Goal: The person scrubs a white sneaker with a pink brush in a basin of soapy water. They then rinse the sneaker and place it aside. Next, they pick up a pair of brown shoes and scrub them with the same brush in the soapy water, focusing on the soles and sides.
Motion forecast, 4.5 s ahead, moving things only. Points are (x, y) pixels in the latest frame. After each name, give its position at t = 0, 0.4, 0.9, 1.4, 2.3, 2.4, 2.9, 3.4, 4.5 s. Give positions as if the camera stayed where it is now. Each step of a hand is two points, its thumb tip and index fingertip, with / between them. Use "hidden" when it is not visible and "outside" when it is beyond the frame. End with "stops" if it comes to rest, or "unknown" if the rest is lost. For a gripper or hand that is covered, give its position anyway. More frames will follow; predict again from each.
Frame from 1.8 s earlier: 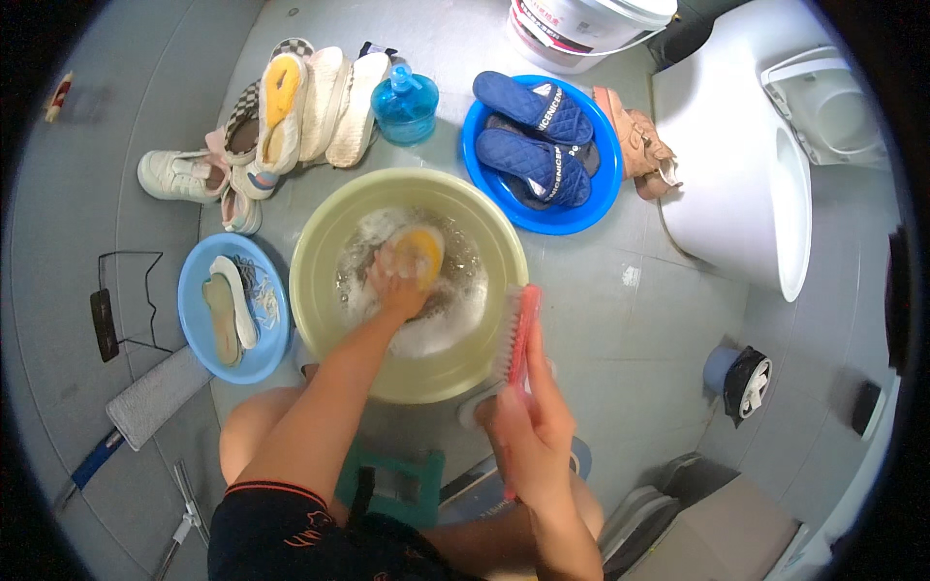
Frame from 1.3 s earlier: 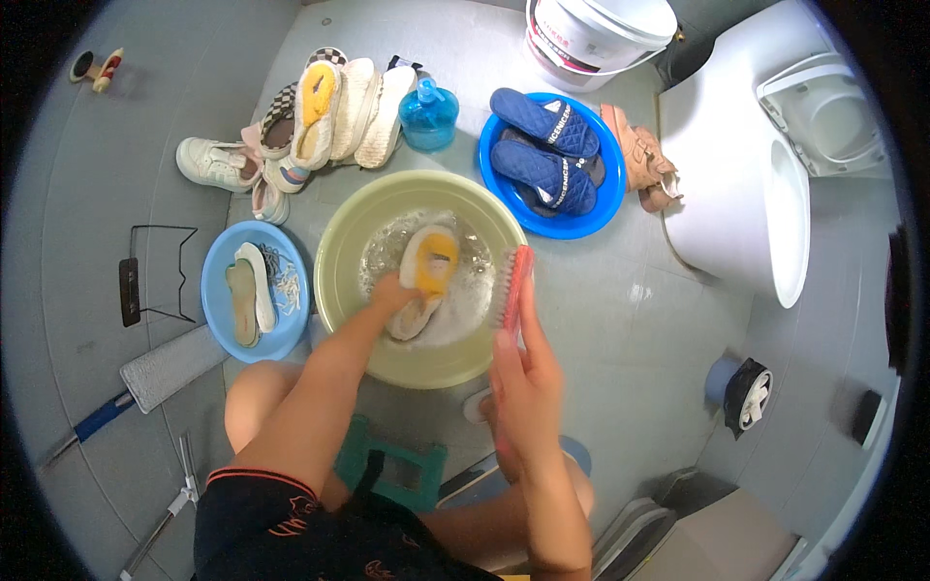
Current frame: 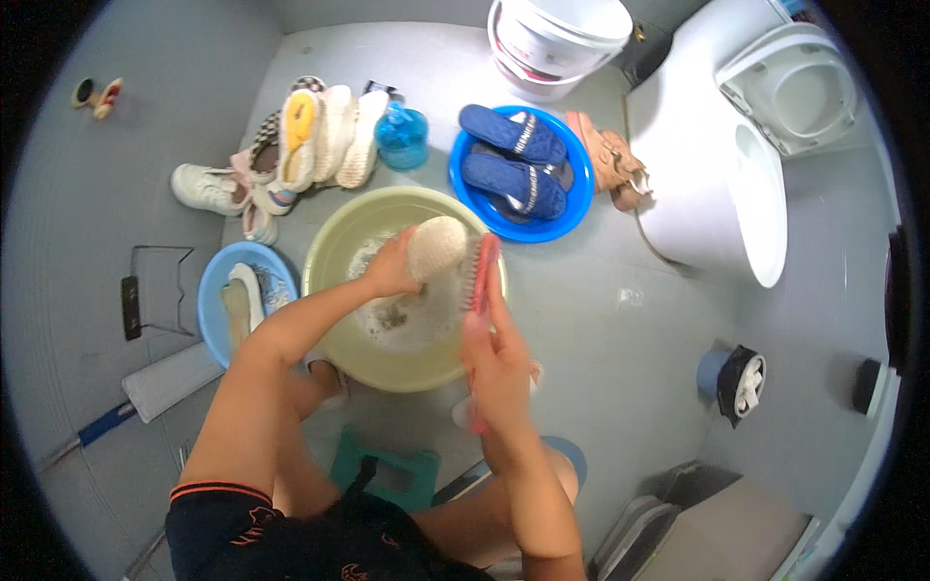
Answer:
white and yellow slipper: (434, 248) (424, 208) (316, 143) (302, 125) stops
pink scrub brush: (481, 293) (485, 273) (495, 272) (484, 271) (443, 305) (449, 298) (427, 298) (450, 298) (441, 283)
left hand: (419, 287)/(412, 228) (416, 264)/(379, 190) (326, 153)/(289, 137) (392, 264)/(385, 237) (416, 269)/(410, 234) (409, 278)/(403, 240) (373, 307)/(367, 261) (373, 295)/(365, 251) (417, 290)/(409, 249)
right hand: (470, 317)/(497, 265) (477, 289)/(503, 233) (482, 294)/(509, 242) (467, 297)/(498, 248) (434, 319)/(460, 302) (437, 313)/(466, 300) (430, 311)/(442, 289) (435, 318)/(453, 292) (434, 291)/(433, 293)

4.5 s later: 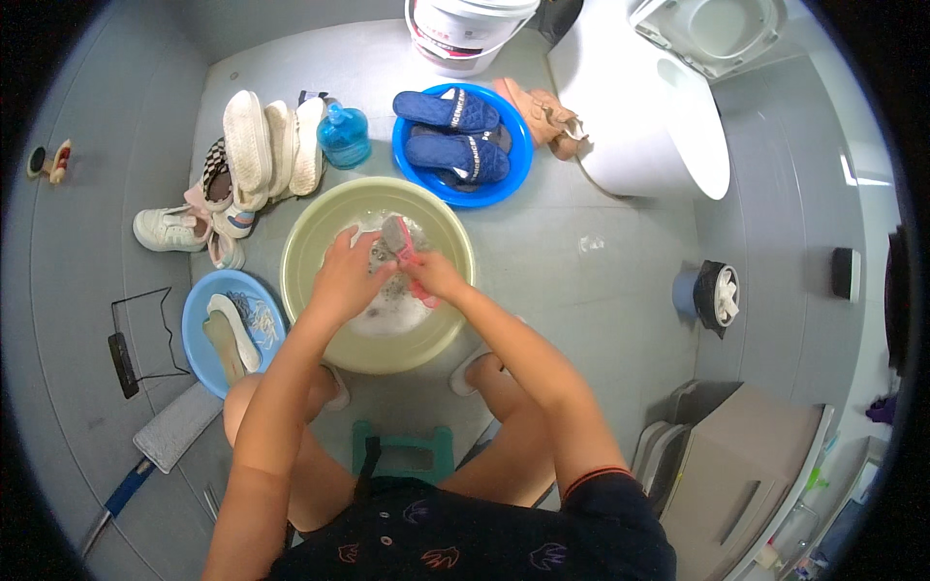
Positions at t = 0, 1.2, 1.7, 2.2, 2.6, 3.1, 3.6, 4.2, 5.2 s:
pink scrub brush: (408, 260) (369, 273) (382, 277) (385, 280) (385, 282) (383, 288) (394, 285) (390, 274) (388, 279)
bright blue plastic basin: (462, 148) (461, 149) (530, 246) (568, 275) stops
navy quilted slipper: (458, 157) (458, 157) (458, 157) (458, 157) (543, 295) (546, 293) (554, 321) (532, 299) (543, 247)
left hand: (390, 267)/(374, 233) (373, 264)/(379, 262) (383, 268)/(390, 263) (390, 273)/(396, 268) (389, 273)/(394, 271) (388, 279)/(393, 274) (398, 276)/(404, 272) (394, 264)/(402, 259) (393, 270)/(399, 266)
right hand: (404, 269)/(403, 271) (477, 198)/(475, 204) (557, 295)/(557, 303) (547, 307)/(570, 310) (556, 305)/(581, 286) (562, 305)/(555, 292) (565, 330)/(563, 320) (541, 294)/(546, 295) (556, 238)/(563, 245)

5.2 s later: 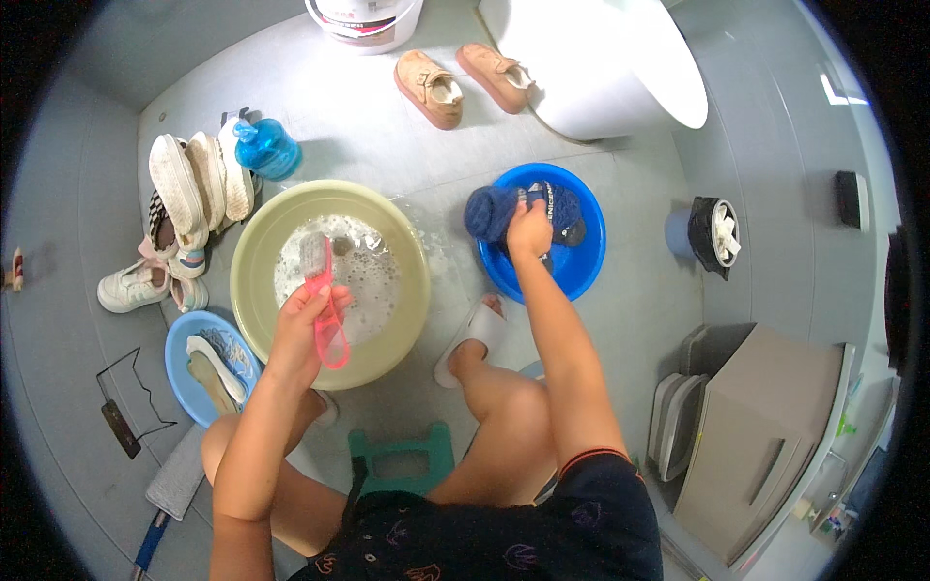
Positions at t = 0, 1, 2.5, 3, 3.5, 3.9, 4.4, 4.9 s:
pink scrub brush: (323, 298) (339, 314) (345, 304) (342, 309) (348, 317) (351, 319) stops
navy quilted slipper: (509, 215) (555, 214) (729, 242) stops
navy quilted slipper: (554, 208) (589, 225) hidden hidden hidden hidden hidden hidden
dark gray slide with cartoon eyes: hidden hidden (574, 225) (571, 222) (585, 221) (597, 187) (560, 218) (561, 233)
left hand: (324, 287)/(333, 279) (340, 306)/(346, 300) (347, 297)/(353, 292) (343, 302)/(349, 298) (350, 311)/(354, 305) (355, 314)/(360, 308) stops
right hand: (520, 204)/(530, 210) (557, 228)/(549, 239) (619, 282)/(629, 274) (571, 243)/(591, 241) (583, 229)/(616, 236) (607, 209)/(615, 176) (570, 236)/(565, 202) (547, 279)/(589, 252)

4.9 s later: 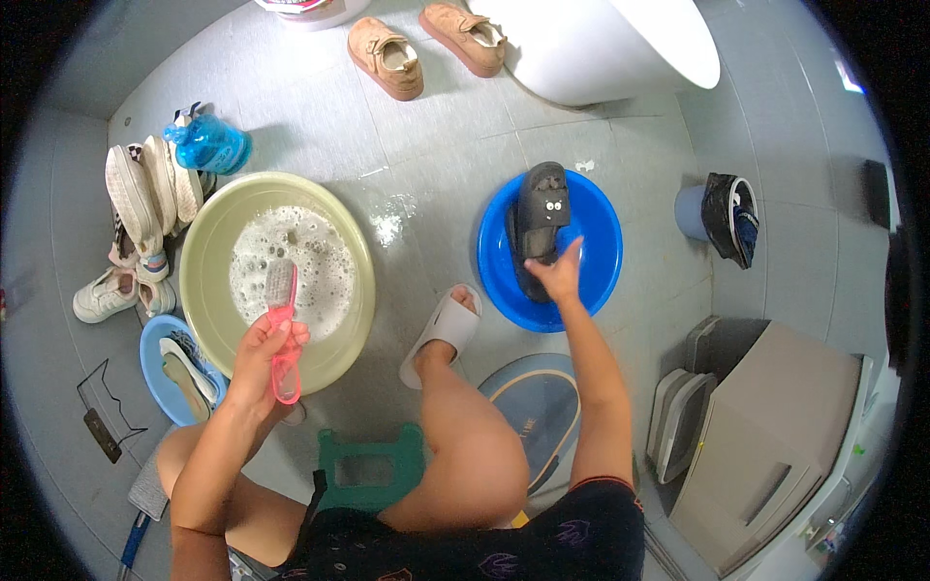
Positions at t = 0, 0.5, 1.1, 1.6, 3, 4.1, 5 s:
dark gray slide with cartoon eyes: (545, 212) (540, 214) (564, 220) (547, 219) (750, 207) stops
dark gray slide with cartoon eyes: (529, 264) (518, 242) (536, 244) (521, 265) (736, 216) hidden hidden
brown suede buckled shoe: (385, 58) (385, 58) (385, 58) (385, 58) (385, 58) (382, 60) (409, 145)
left hand: (285, 323)/(292, 314) (289, 324)/(296, 315) (294, 318)/(301, 310) (296, 311)/(304, 304) (276, 308)/(282, 304) (275, 328)/(281, 324) (272, 336)/(278, 334)
right hand: (528, 266)/(578, 234) (515, 274)/(573, 256) (524, 273)/(566, 272) (529, 279)/(538, 254) (731, 271)/(738, 269) (411, 88)/(418, 59) (497, 62)/(497, 41)

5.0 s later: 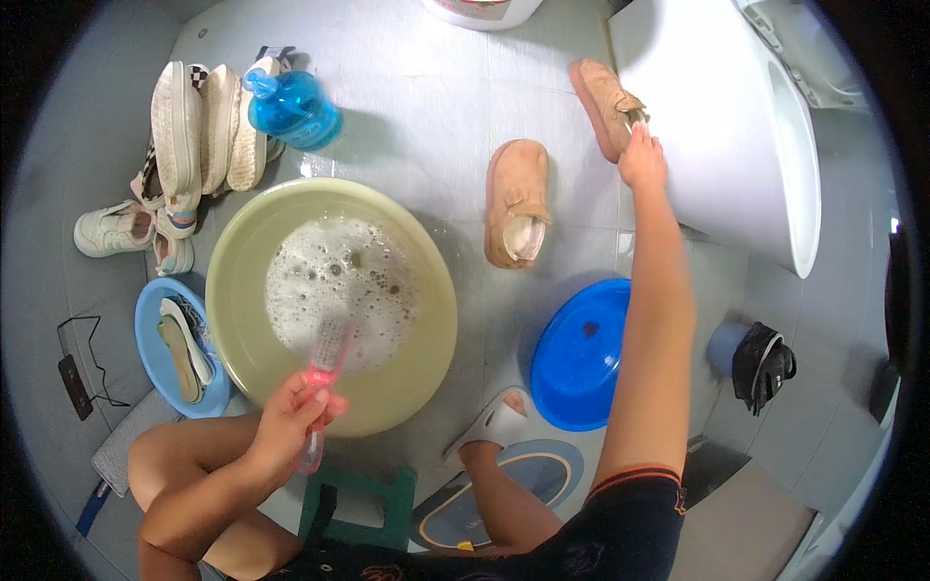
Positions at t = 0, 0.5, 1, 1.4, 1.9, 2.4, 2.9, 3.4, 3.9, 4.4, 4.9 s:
pink scrub brush: (321, 386) (313, 390) (317, 389) (350, 413) (352, 439) (333, 421) (310, 417) (274, 439) (289, 449) stops
brown suede buckled shoe: (517, 203) (517, 203) (517, 203) (499, 215) (496, 254) (516, 293) (560, 461) (497, 537) (433, 533) (410, 536) (386, 536)
brown suede buckled shoe: (607, 109) (613, 109) (595, 132) (554, 211) (531, 276) (555, 334) (643, 526) outside outside outside outside
left hand: (327, 390)/(332, 386) (318, 395)/(323, 390) (322, 394)/(330, 386) (355, 420)/(364, 405) (357, 446)/(367, 430) (339, 427)/(350, 411) (313, 424)/(326, 407) (277, 442)/(292, 429) (293, 459)/(306, 438) (287, 458)/(302, 448) (298, 463)/(313, 456)
right hand: (634, 154)/(641, 131) (628, 162)/(640, 136) (590, 174)/(592, 174) (525, 231)/(542, 238) (489, 300)/(506, 301) (548, 333)/(554, 333) (545, 530)/(548, 520) outside outside outside outside

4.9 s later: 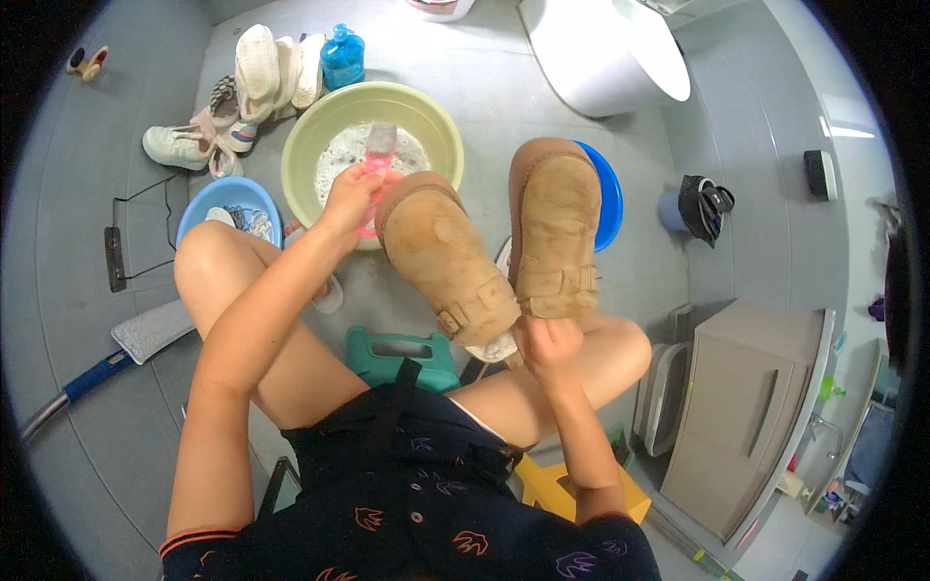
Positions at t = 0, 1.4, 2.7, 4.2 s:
pink scrub brush: (376, 174) (347, 186) (353, 159) (533, 154)
brown suede buckled shoe: (446, 264) (419, 262) stops
brown suede buckled shoe: (554, 232) (449, 283) (406, 154) (429, 200)
left hand: (384, 175)/(394, 172) (352, 180)/(361, 178) (424, 208)/(409, 170) (388, 208)/(396, 187)
right hand: (523, 319)/(525, 306) (445, 290)/(456, 291) (412, 253)/(398, 233) (517, 158)/(495, 141)

